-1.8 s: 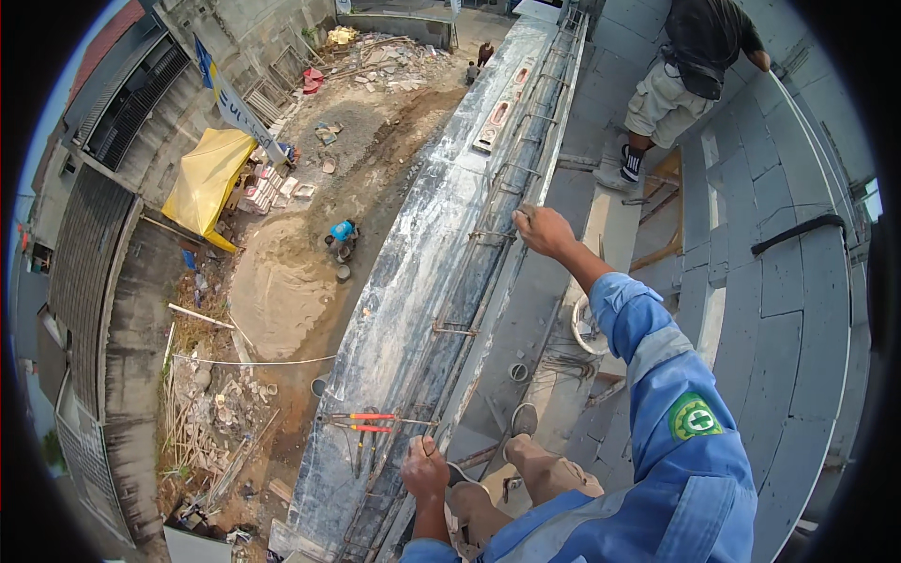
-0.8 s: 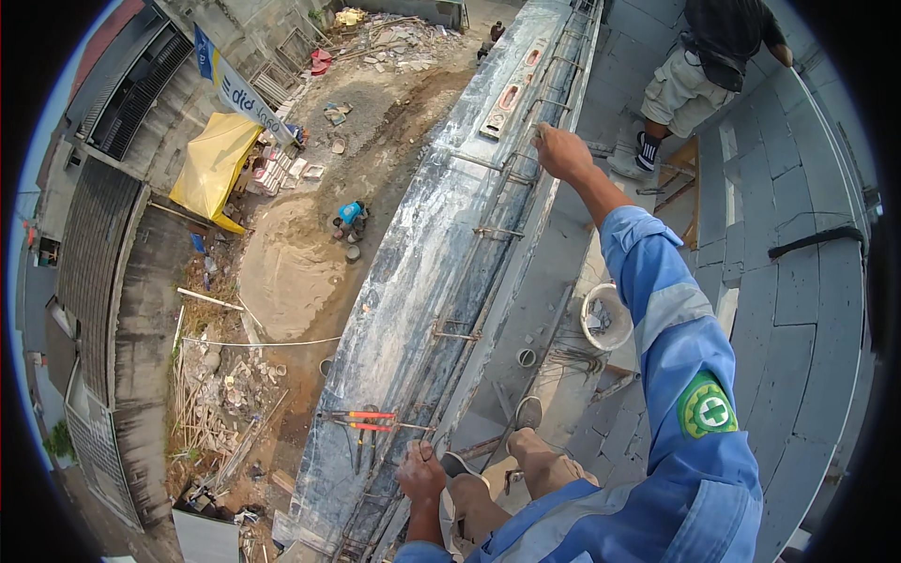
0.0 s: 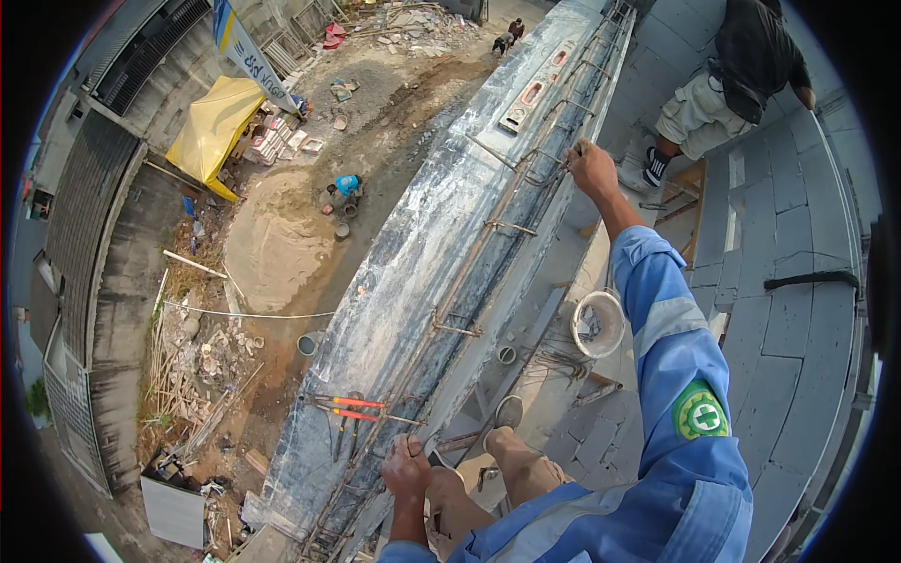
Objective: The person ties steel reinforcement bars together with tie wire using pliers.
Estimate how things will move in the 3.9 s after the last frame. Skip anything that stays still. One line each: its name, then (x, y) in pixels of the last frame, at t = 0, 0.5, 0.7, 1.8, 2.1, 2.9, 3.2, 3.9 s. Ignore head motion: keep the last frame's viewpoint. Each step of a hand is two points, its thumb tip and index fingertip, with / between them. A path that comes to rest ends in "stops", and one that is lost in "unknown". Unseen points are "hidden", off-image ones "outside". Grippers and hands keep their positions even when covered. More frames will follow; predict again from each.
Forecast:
left hand: (414, 440)/(412, 440) (418, 437)/(415, 440) (416, 438)/(413, 441) (417, 439)/(413, 437) (413, 439)/(411, 438) (419, 436)/(413, 426) (409, 441)/(406, 429) (259, 480)/(272, 470)
right hand: (567, 151)/(577, 157) (569, 154)/(580, 152) (564, 159)/(580, 145) (561, 178)/(573, 169) (502, 177)/(542, 155) (491, 230)/(520, 209) (495, 225)/(516, 216) (489, 225)/(518, 207)

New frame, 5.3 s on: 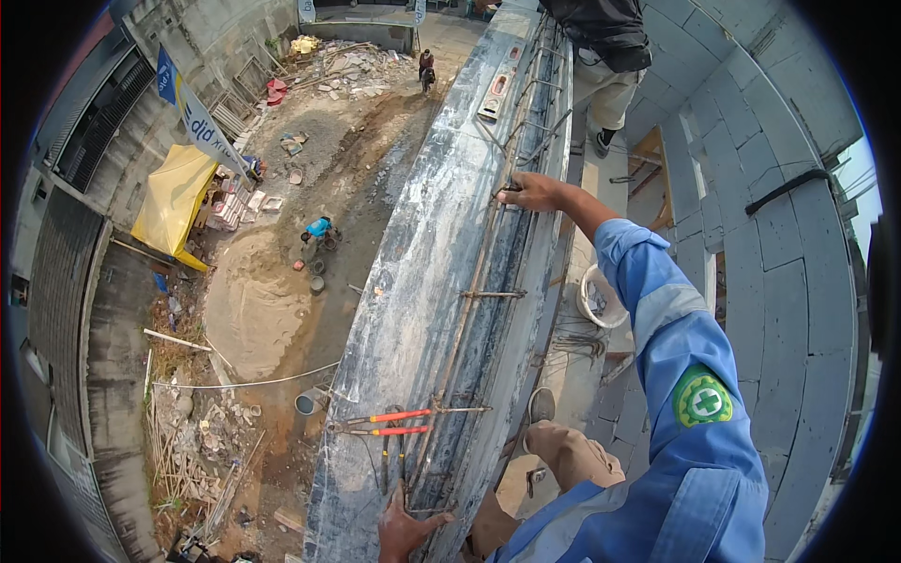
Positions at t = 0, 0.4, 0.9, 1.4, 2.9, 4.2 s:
left hand: (446, 516)/(398, 486) (432, 512)/(406, 484) (418, 516)/(408, 482) (418, 516)/(413, 485) (412, 522)/(408, 492) (416, 528)/(404, 498)
right hand: (496, 198)/(510, 186) (497, 199)/(518, 196) (483, 194)/(502, 191) (488, 197)/(513, 193) (492, 187)/(516, 181) (538, 111)/(545, 111)

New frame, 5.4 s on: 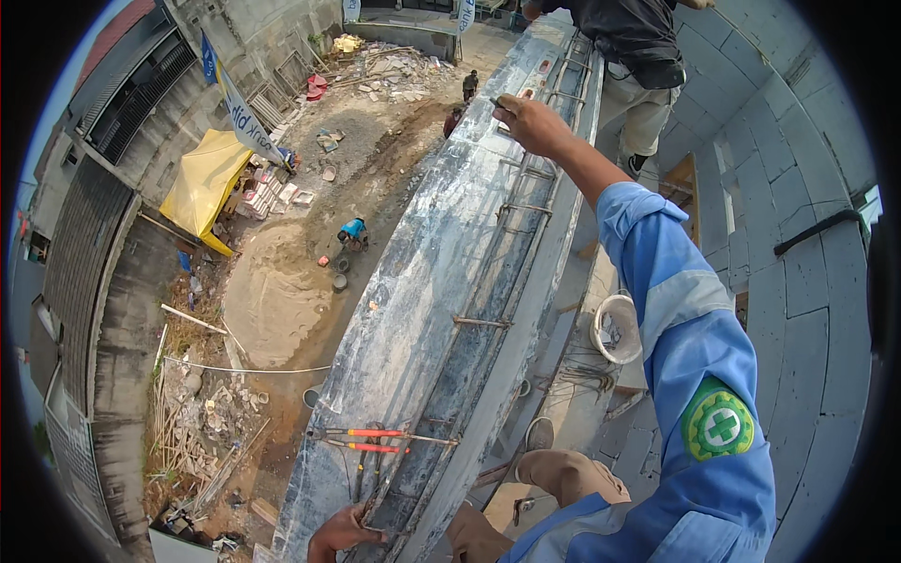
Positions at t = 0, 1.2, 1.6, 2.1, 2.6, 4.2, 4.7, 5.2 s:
bent L-shaped steel rod: (543, 175) (579, 180) (659, 439) outside outside outside outside outside
long rebar cage: (504, 263) (518, 253) (488, 306) (472, 451) stops
thin tie wire: (346, 472) (352, 468) (349, 455) outside hidden outside outside (389, 474)
left hand: (385, 538)/(385, 510) (396, 530)/(388, 499) (394, 512)/(374, 488) outside/(222, 551) unknown
right hand: (496, 112)/(501, 109) (497, 102)/(496, 105) (761, 183)/(709, 179) (728, 440)/(589, 513) outside outside outside (706, 535)/(708, 527)

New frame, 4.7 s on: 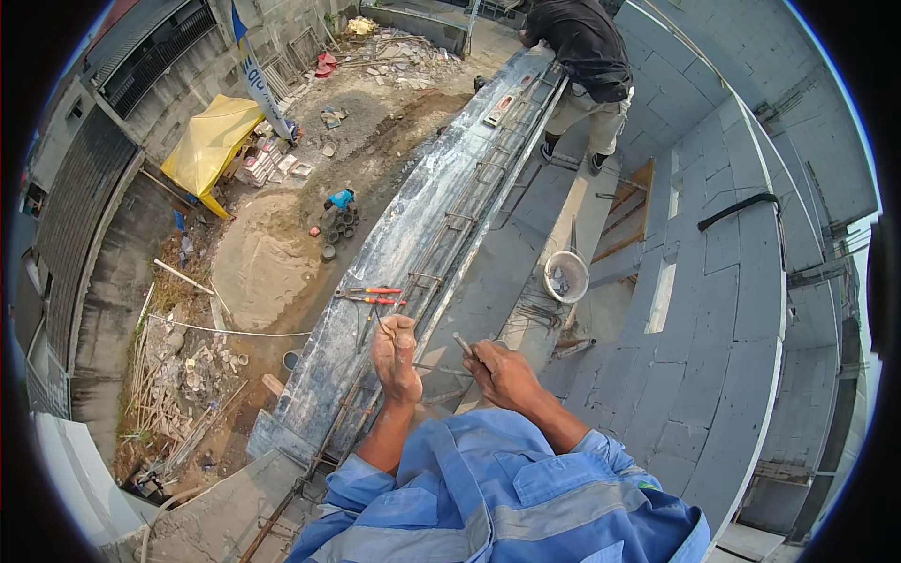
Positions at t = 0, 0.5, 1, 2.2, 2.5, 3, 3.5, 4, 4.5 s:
bent L-shaped steel rod: (462, 374) (566, 357) (584, 370) (536, 180) (528, 160) (536, 148) (524, 165) stops
thin tie wire: (383, 327) (394, 313) (374, 304) (428, 225) (425, 228) (424, 239) (421, 243) (427, 243) (432, 244)
left hand: (410, 332)/(410, 331) (400, 324)/(395, 324) (378, 310)/(379, 317) (431, 227)/(423, 235) (428, 229)/(421, 240) (425, 237)/(419, 246) (424, 243)/(419, 252) (429, 243)/(424, 253) (433, 244)/(429, 255)
right hand: (469, 367)/(480, 362) (598, 329)/(602, 332) (626, 320)/(626, 326) (549, 117)/(555, 121) (546, 99)/(546, 110) (555, 98)/(553, 111) (544, 120)/(545, 126) (525, 128)/(532, 129) (529, 148)/(533, 150)

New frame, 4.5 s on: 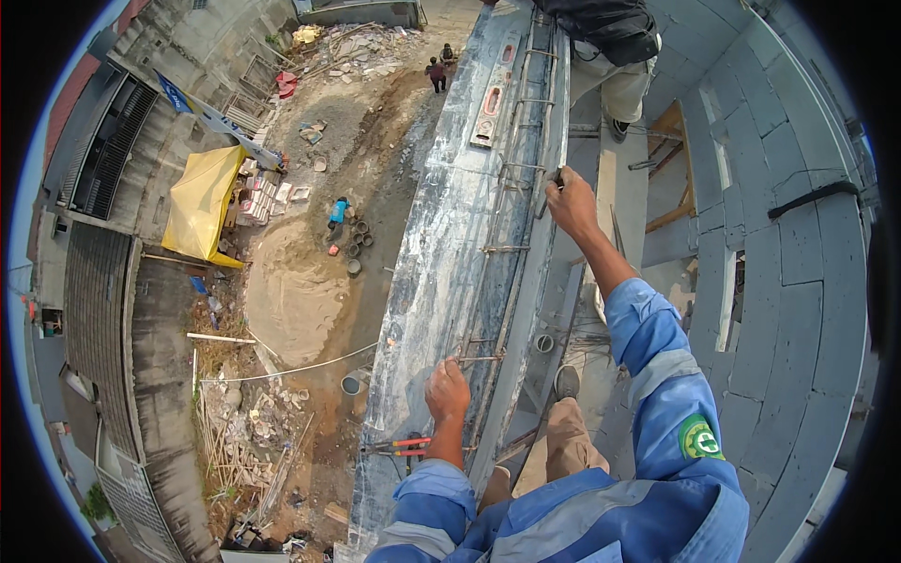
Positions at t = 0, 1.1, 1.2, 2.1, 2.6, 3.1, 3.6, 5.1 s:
bent L-shaped steel rod: (541, 214) (530, 244) (536, 243) (531, 259) (532, 253) (517, 227) (523, 193) (526, 190)
right hand: (550, 185)/(557, 183) (543, 214)/(547, 215) (547, 212)/(552, 212) (544, 235)/(540, 232) (535, 218)/(529, 218) (549, 201)/(542, 196) (548, 164)/(547, 158) (550, 166)/(555, 162)

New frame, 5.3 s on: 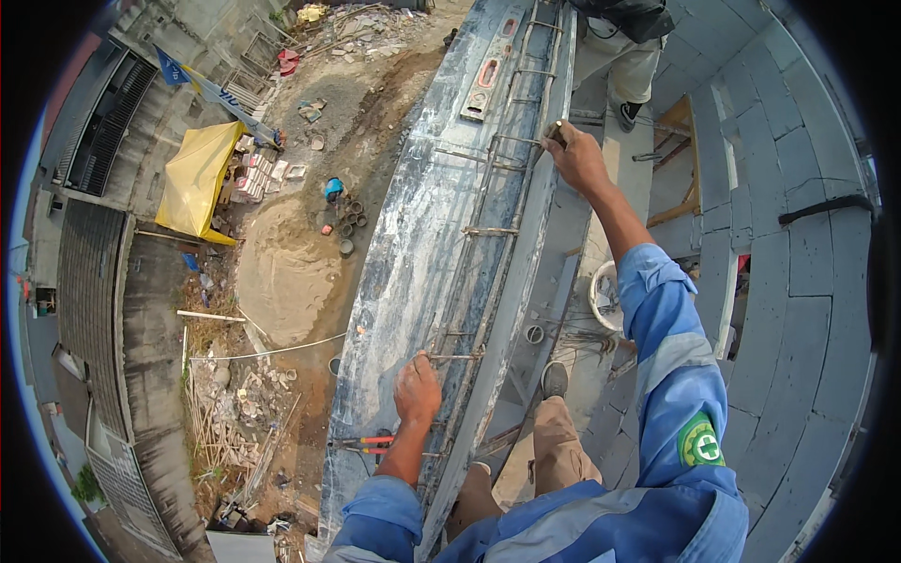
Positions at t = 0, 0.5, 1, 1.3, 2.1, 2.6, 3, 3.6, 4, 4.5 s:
thin tie wire: (424, 350) (420, 350) (417, 354) (420, 350) (436, 339) (421, 347) (423, 348) (424, 345) (439, 336) (440, 343)

